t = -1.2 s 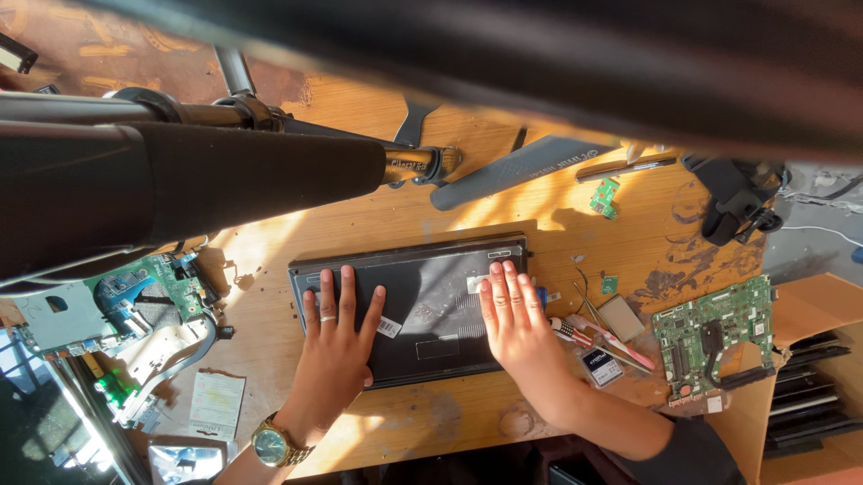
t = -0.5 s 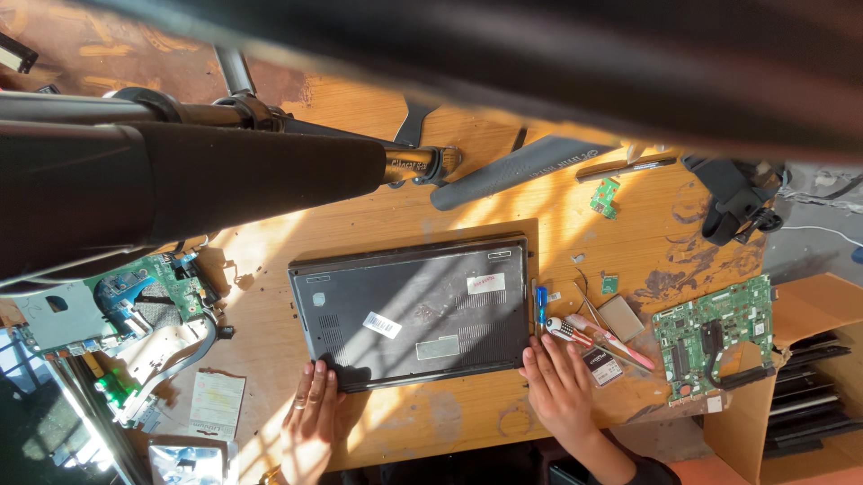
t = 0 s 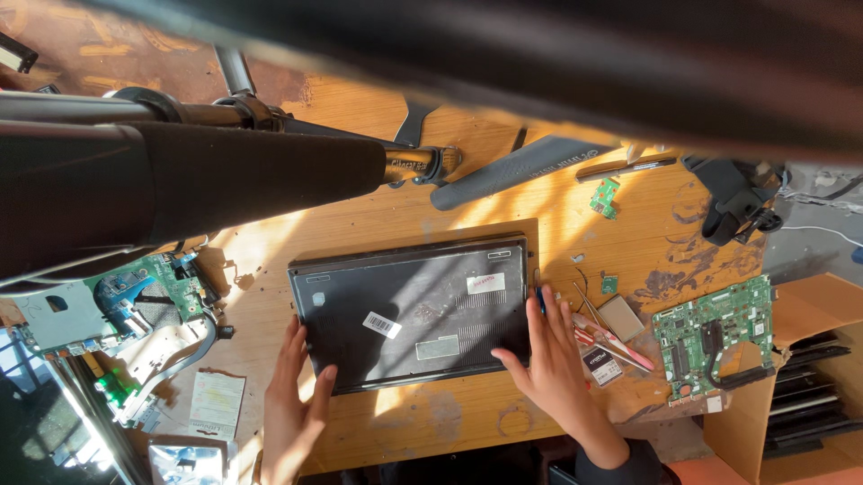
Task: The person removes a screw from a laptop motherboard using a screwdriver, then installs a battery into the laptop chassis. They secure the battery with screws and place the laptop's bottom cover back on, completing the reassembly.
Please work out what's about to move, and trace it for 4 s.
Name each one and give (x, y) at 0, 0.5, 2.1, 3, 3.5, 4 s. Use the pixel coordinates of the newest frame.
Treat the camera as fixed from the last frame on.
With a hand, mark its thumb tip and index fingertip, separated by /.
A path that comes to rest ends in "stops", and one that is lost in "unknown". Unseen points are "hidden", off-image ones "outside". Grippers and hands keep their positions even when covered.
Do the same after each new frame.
black ThinkPad laptop: (413, 313) (411, 312) (418, 408) stops
left hand: (329, 367)/(301, 327) (326, 322)/(285, 295) (274, 483)/outside (270, 481)/(274, 484) (283, 480)/(279, 484) (261, 479)/(264, 473)
right hand: (495, 353)/(534, 298) (505, 337)/(545, 282) (563, 479)/(568, 455) outside/(499, 449) unknown

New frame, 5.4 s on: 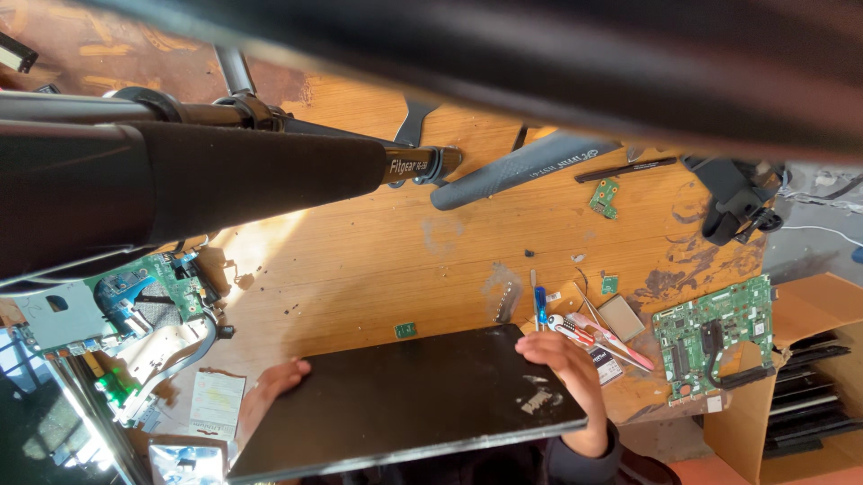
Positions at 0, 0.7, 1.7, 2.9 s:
black ThinkPad laptop: (411, 399) (401, 361) (408, 403) (421, 407)
left hand: (306, 395)/(296, 380) (297, 374)/(298, 354) (295, 461)/(291, 424) (289, 466)/(279, 463)
right hand: (532, 380)/(530, 358) (524, 336)/(522, 326) (561, 460)/(559, 452) (596, 463)/(580, 465)

